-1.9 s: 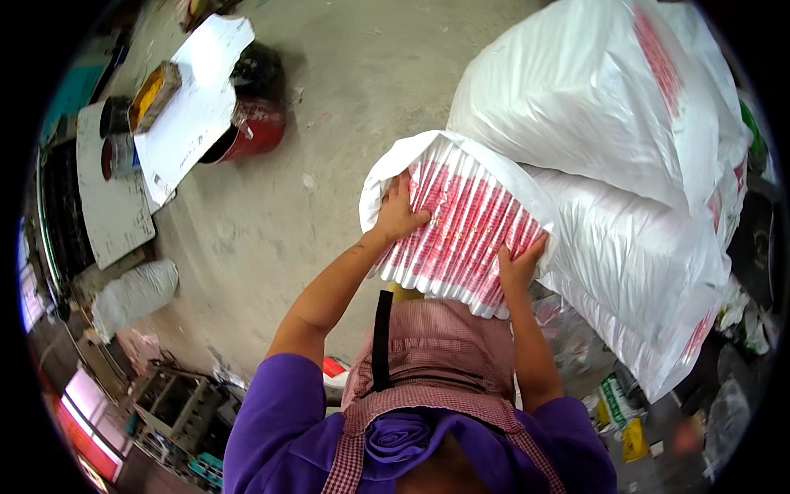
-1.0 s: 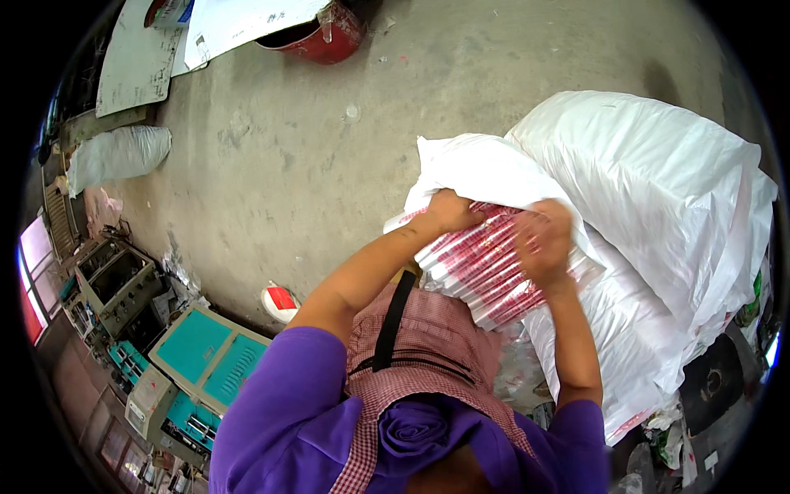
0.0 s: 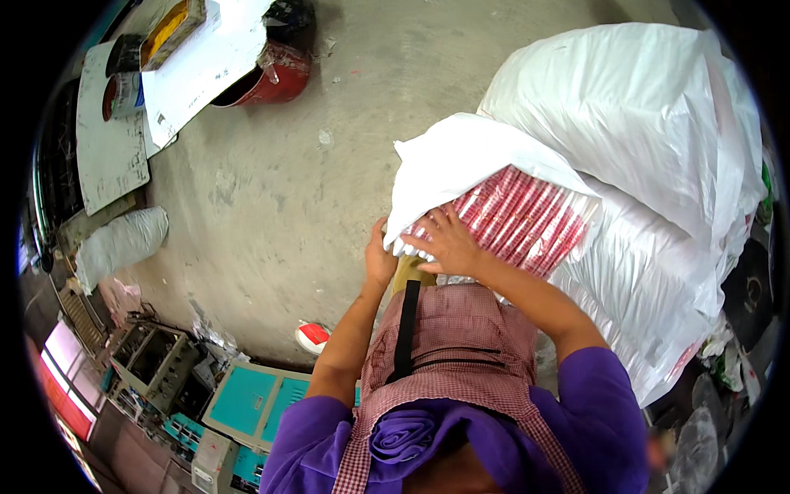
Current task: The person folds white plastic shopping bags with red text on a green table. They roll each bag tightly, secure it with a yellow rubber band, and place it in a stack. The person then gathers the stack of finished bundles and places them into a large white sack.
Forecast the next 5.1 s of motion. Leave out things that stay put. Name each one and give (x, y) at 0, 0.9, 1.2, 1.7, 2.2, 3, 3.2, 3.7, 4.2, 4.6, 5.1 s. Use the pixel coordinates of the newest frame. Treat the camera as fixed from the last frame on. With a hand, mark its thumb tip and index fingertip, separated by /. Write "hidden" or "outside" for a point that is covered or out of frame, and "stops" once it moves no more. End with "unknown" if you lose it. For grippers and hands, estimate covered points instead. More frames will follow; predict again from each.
large white sack: (469, 173) (446, 192) (481, 195) (513, 225) (470, 216) (496, 217) (499, 227) (497, 216) (494, 232) (490, 234) (464, 213)
stack of rolled red-and-white bags: (512, 222) (474, 202) (494, 210) (476, 199) (501, 222) (501, 222) (501, 222) (496, 238) (493, 252) (487, 229) (487, 229)
left hand: (397, 243)/(385, 219) (495, 295)/(503, 293) (477, 286)/(492, 282) (490, 283)/(496, 271) (368, 195)/(361, 163) (264, 183)/(244, 140) (323, 158)/(326, 110) (328, 145)/(323, 158) (282, 163)/(283, 165) (428, 269)/(458, 245) (406, 348)/(427, 329)
right hand: (421, 255)/(412, 229) (519, 251)/(520, 234) (517, 266)/(523, 265) (536, 299)/(539, 304) (558, 283)/(566, 273) (607, 289)/(612, 285) (607, 294)/(613, 289) (609, 278)/(603, 287) (613, 300)/(611, 302) (569, 302)/(560, 297) (603, 212)/(646, 155)

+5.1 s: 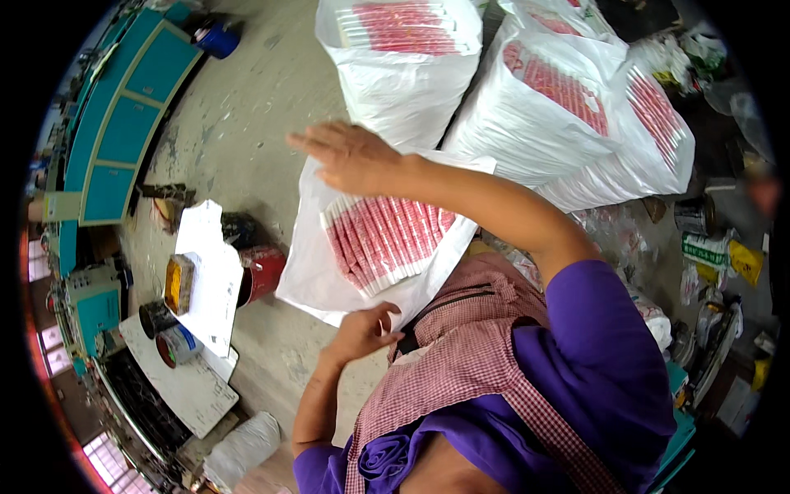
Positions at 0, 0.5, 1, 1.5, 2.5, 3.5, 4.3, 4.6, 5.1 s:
pair of rolled bag bundles: hidden hidden hidden (677, 438) (677, 438) (668, 438) (642, 467) stops
pile of flat white bags with red text: hidden hidden hidden outside outside outside (623, 478) (612, 472) (648, 447)
left hand: (393, 328)/(393, 307) (330, 174)/(311, 155) (655, 216)/(661, 203) (709, 223)/(712, 222) (708, 375)/(707, 381) (676, 423)/(674, 435) (649, 445)/(642, 443) (640, 449)/(635, 446) (672, 405)/(668, 405)
right hand: (328, 172)/(301, 146) (540, 255)/(536, 239) (678, 315)/(681, 312) (673, 379)/(670, 392) (675, 374)/(671, 387) (624, 464)/(619, 478) (634, 464)/(625, 471) (599, 487)/(596, 493) (654, 428)/(647, 428)

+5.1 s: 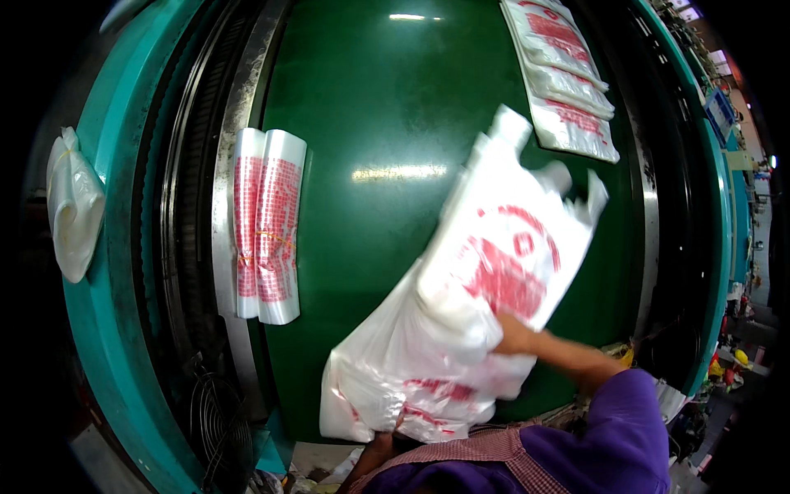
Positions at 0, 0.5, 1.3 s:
pile of flat white bags with red text: (463, 303) (473, 215) (508, 279)
left hand: (399, 405)/(399, 392) (388, 140)/(382, 127) (433, 379)/(435, 364)
right hand: (473, 340)/(470, 321) (485, 205)/(480, 201) (489, 376)/(496, 363)

